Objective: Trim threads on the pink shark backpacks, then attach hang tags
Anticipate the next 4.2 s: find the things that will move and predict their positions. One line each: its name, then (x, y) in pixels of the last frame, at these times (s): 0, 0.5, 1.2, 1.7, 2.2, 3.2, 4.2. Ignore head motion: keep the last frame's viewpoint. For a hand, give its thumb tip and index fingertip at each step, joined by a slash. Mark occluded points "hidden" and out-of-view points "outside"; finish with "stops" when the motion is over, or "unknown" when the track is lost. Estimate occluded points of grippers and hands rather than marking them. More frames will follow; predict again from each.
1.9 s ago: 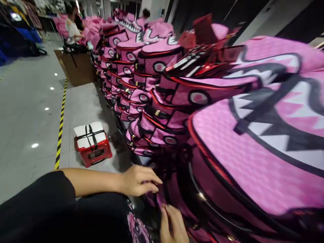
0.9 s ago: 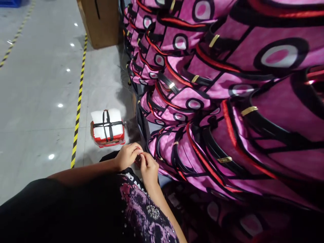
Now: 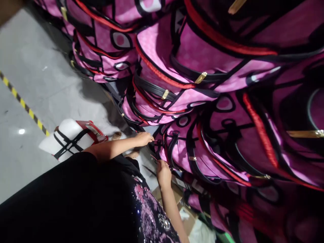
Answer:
black and red hang tag with string: (153, 167) (157, 152) (155, 145) (153, 145) (146, 145) (149, 149) (150, 149)
left hand: (151, 140)/(154, 141) (155, 137)/(156, 140) (154, 140)/(155, 143) (146, 145)/(155, 142) (150, 139)/(152, 139) (155, 142)/(155, 143) (153, 141)/(152, 143)
right hand: (161, 165)/(157, 163) (155, 160)/(155, 154) (155, 147)/(157, 147) (160, 148)/(159, 147) (158, 138)/(155, 138) (159, 141)/(156, 144) (157, 143)/(154, 144)

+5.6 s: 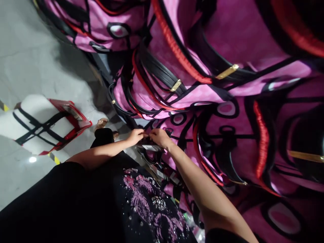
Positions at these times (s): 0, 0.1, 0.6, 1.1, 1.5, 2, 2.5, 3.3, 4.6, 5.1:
left hand: (146, 135)/(145, 136) (145, 135)/(144, 137) (143, 135)/(144, 136) (146, 135)/(147, 134) (144, 137)/(147, 138) (144, 139)/(146, 138) (145, 141)/(145, 139) stops
right hand: (151, 134)/(149, 137) (151, 135)/(148, 138) (152, 135)/(150, 137) (151, 135)/(149, 137) (150, 134)/(148, 137) (149, 135)/(147, 138) (147, 138)/(146, 139) (145, 138)/(145, 140) stops

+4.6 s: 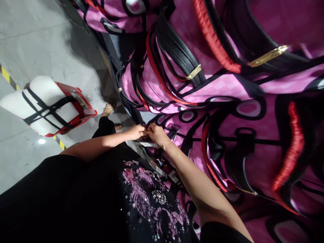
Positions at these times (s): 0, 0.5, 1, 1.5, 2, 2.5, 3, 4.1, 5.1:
black and red hang tag with string: (147, 143) (146, 142) (146, 142) (142, 142) (136, 142) (143, 136) (158, 126) (164, 127) (169, 129)
left hand: (145, 135)/(145, 136) (145, 136)/(144, 135) (143, 133)/(144, 133) (142, 132)/(142, 134) (143, 132)/(142, 134) (153, 129)/(154, 129) (169, 120)/(165, 119) (176, 127)/(175, 123) (177, 124)/(177, 126)
right hand: (148, 133)/(147, 132) (147, 132)/(147, 132) (147, 132)/(147, 131) (148, 133)/(146, 132) (151, 133)/(149, 134) (156, 136)/(153, 131) (169, 129)/(175, 127) unknown

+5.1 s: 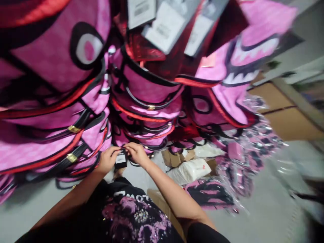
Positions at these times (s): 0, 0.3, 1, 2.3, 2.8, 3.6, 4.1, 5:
left hand: (119, 152)/(122, 150) (121, 152)/(125, 151) (120, 153)/(123, 153) (119, 155)/(121, 157) (121, 155)/(122, 156) (123, 156)/(124, 156) (122, 154)/(124, 156) (122, 153)/(124, 153)
right hand: (127, 148)/(123, 149) (126, 149)/(126, 151) (124, 151)/(124, 154) (125, 154)/(124, 157) (124, 153)/(124, 151) (126, 152)/(127, 152) (128, 152)/(128, 151) (128, 149)/(128, 148)

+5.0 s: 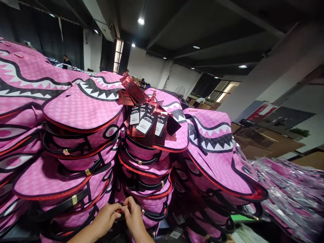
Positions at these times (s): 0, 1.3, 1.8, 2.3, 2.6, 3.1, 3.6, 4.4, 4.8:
black and red hang tag with string: hidden (156, 127) (149, 156) (138, 208) (117, 213) (119, 213) (119, 214) (123, 210) (116, 216)
left hand: (117, 214)/(119, 216) (157, 95)/(152, 94) unknown
right hand: (124, 209)/(124, 208) (155, 102)/(155, 103) unknown

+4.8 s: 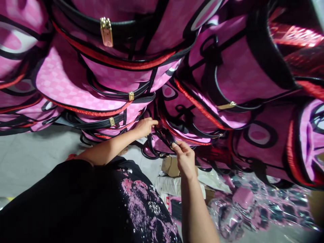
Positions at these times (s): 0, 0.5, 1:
black and red hang tag with string: (143, 139) (149, 137) (156, 141)
left hand: (150, 126)/(157, 127) (154, 129)/(159, 132) (147, 141)/(157, 132)
right hand: (173, 144)/(172, 142) (164, 137)/(162, 134) (165, 137)/(163, 132)

